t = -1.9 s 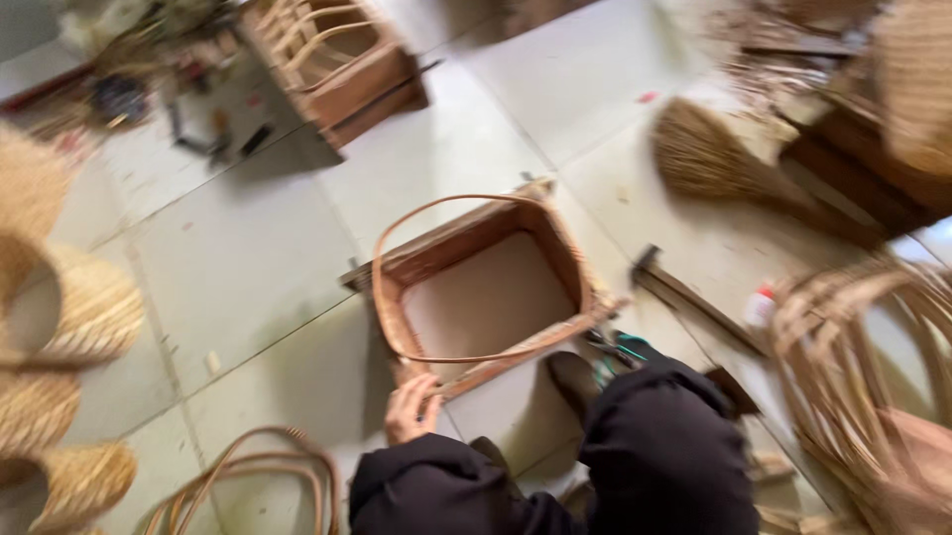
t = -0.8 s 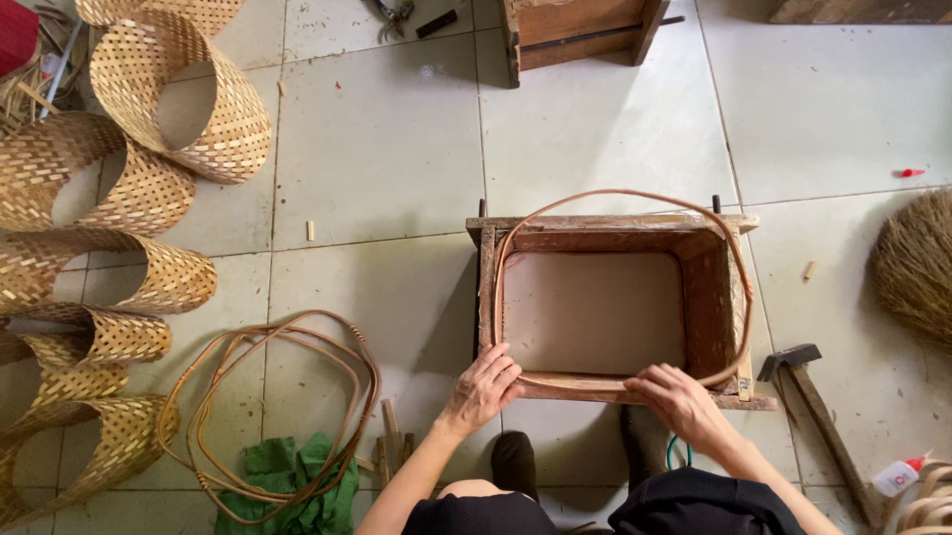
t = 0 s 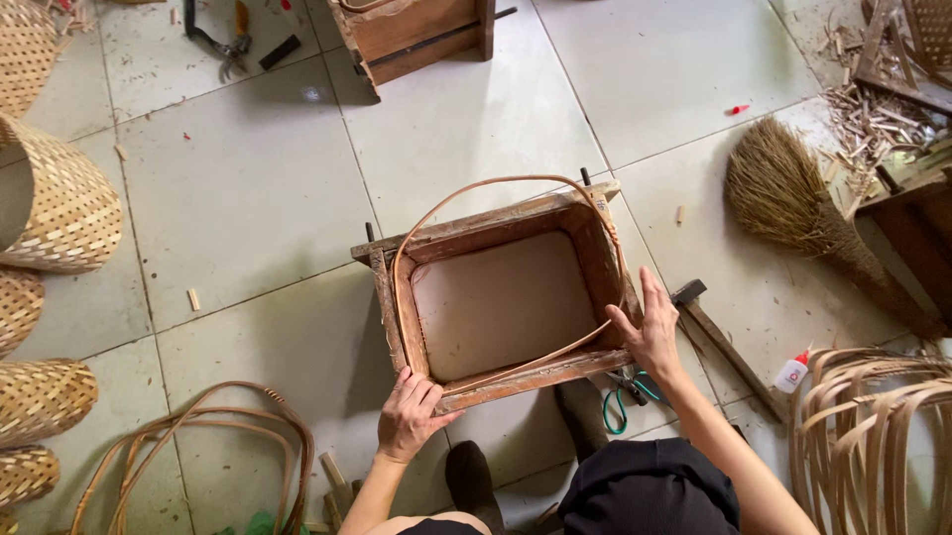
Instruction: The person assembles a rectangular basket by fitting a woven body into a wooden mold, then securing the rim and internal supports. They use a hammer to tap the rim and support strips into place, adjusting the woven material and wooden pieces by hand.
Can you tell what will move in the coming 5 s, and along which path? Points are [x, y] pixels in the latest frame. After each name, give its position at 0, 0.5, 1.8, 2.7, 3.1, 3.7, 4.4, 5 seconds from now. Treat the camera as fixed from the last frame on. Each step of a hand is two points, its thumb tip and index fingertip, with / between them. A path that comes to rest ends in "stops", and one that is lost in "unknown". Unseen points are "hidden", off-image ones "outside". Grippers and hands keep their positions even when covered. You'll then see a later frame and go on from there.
thin rattan rim hoop: [509, 285] [509, 290] [508, 293] [501, 311] [502, 312] [493, 323] [500, 330] [499, 334]
left hand: [458, 410]/[437, 388] [458, 412]/[436, 388] [455, 413]/[432, 395] [459, 436]/[432, 419] [454, 439]/[428, 422] [456, 448]/[430, 430] [385, 302]/[367, 306] [473, 268]/[470, 269]
right hand: [608, 309]/[643, 266] [622, 340]/[625, 292] [621, 371]/[614, 338] [627, 374]/[611, 349] [616, 373]/[616, 357] [497, 242]/[463, 217] [487, 277]/[467, 262] [531, 262]/[523, 233]

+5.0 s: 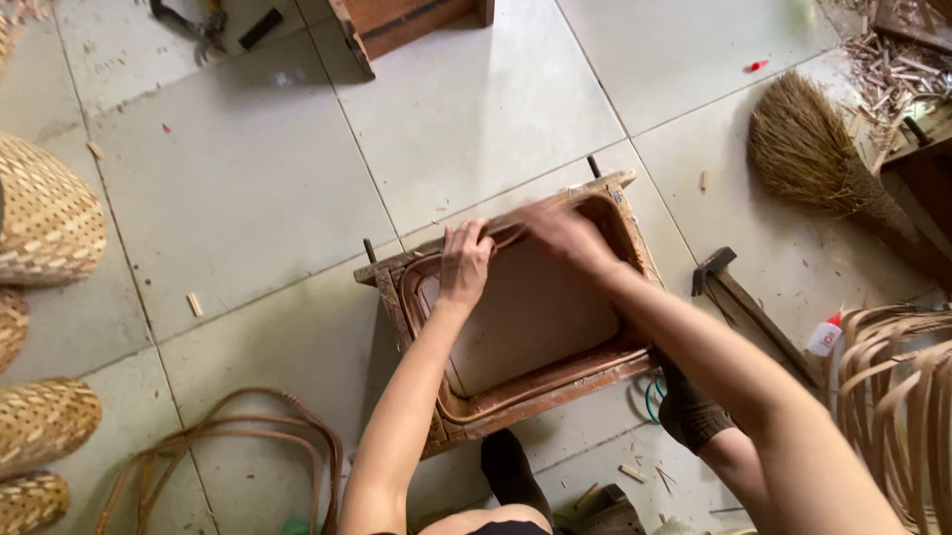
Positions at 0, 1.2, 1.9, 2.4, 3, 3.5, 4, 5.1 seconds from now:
left hand: [491, 242]/[488, 244] [507, 256]/[494, 251] [512, 256]/[499, 218] [529, 246]/[490, 223] [521, 263]/[493, 216] [535, 434]/[534, 395] [524, 261]/[493, 222] [519, 251]/[493, 231]
right hand: [552, 231]/[542, 201] [634, 249]/[625, 207] [616, 385]/[602, 354] [513, 409]/[514, 399] [547, 417]/[521, 376] [612, 401]/[588, 373] [543, 413]/[537, 402] [563, 419]/[537, 386]

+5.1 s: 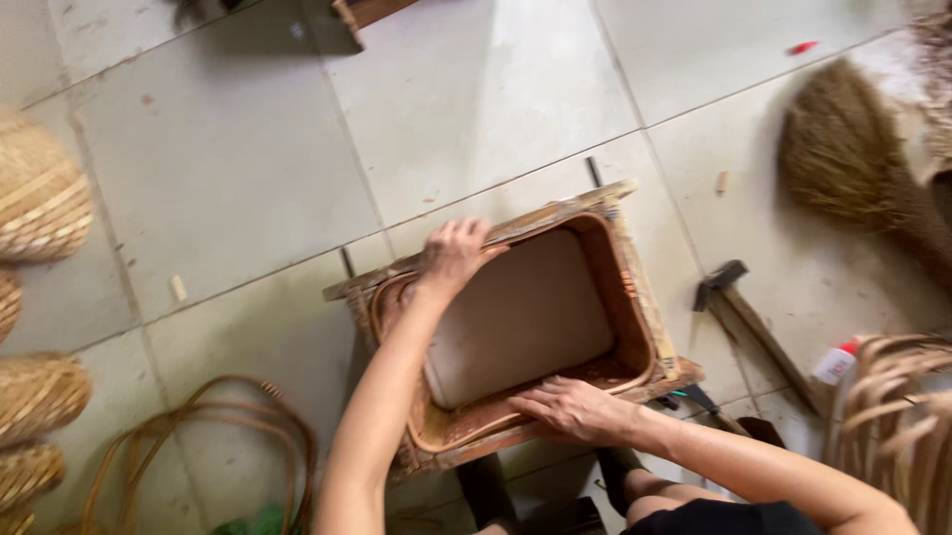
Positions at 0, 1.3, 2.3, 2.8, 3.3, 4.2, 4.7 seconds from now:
thin rattan rim hoop: [515, 333] [521, 319] stops
knife with wooden handle: hidden [721, 398] [426, 255] [554, 228] [461, 238] [563, 230] [502, 243]
left hand: [508, 250]/[482, 227] [384, 286]/[386, 273] [392, 275]/[388, 267] [394, 268]/[390, 263] [411, 262]/[408, 260] [417, 261]/[409, 258] [420, 259]/[410, 258]
right hand: [539, 435]/[515, 399] [717, 415]/[719, 389] [427, 267]/[428, 257] [523, 241]/[515, 235] [442, 258]/[455, 265] [526, 242]/[532, 248] [458, 262]/[455, 258]

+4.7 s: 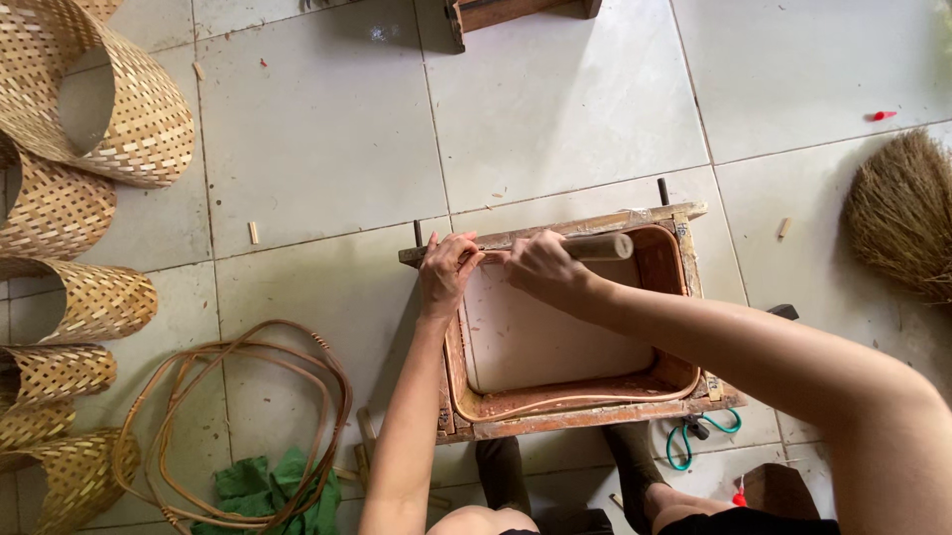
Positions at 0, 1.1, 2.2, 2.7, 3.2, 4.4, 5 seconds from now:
thin rattan rim hoop: [573, 327] [560, 339] [559, 339] [559, 335] [558, 340] [557, 329] [551, 336]
knife with wooden handle: [565, 250] [595, 255] [631, 232] [674, 233] [691, 233] [748, 220] [737, 313]
left hand: [482, 252]/[473, 249] [525, 264]/[519, 245] [532, 250]/[523, 233] [536, 246]/[525, 232] [533, 248]/[523, 236] [543, 263]/[540, 248] [549, 262]/[547, 255]
right hand: [519, 261]/[518, 256] [559, 259]/[566, 262] [580, 252]/[600, 250] [609, 247]/[622, 255] [619, 239]/[633, 237] [728, 222]/[743, 169] [596, 258]/[603, 251]

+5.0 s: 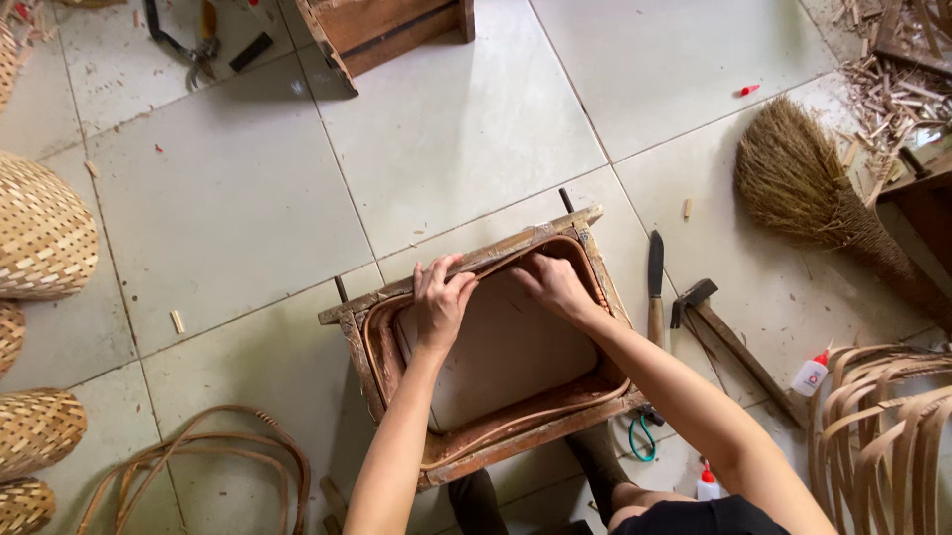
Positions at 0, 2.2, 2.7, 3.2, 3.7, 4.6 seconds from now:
thin rattan rim hoop: [495, 352] [491, 319] stops
woven bamboo basket body: hidden outside outside outside hidden [470, 367]
left hand: [474, 282]/[470, 277] [264, 421]/[213, 420] outside outside [212, 511]/[228, 481] [425, 376]/[439, 363]

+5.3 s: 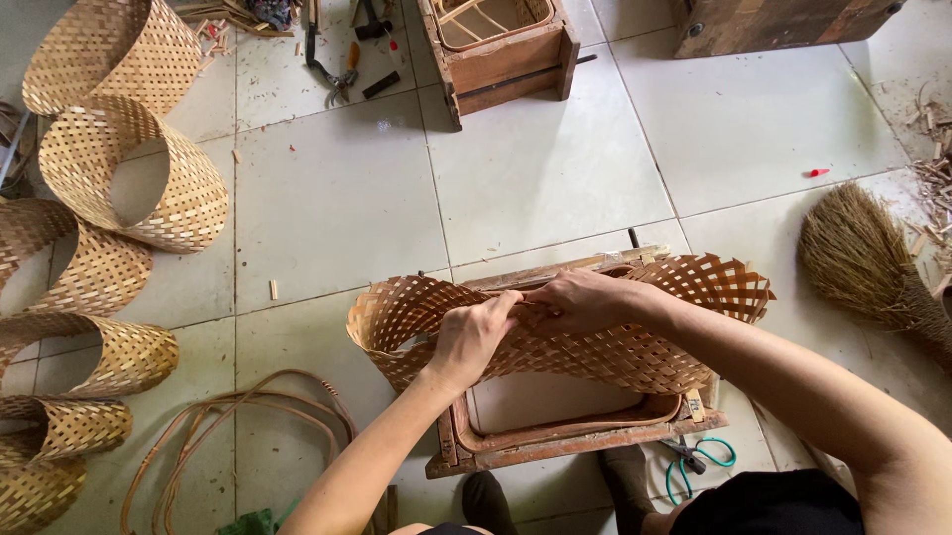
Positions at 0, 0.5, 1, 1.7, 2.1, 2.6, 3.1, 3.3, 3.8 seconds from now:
woven bamboo basket body: [558, 327] [560, 324] [570, 289] [550, 351] [578, 354] [559, 354] [557, 350] [558, 346] [552, 351]
left hand: [510, 321]/[516, 294] [508, 317]/[514, 293] [372, 333]/[327, 272] [383, 402]/[384, 364] [460, 388]/[452, 359] [475, 361]/[451, 369] [520, 367]/[522, 352] [518, 367]/[522, 358] [523, 369]/[526, 361]
right hand: [532, 329]/[532, 318] [534, 327]/[528, 317] [540, 299]/[540, 296] [547, 358]/[534, 342] [573, 359]/[563, 353] [535, 368]/[541, 365] [536, 369]/[540, 363] [573, 346]/[554, 320] [657, 371]/[654, 353]

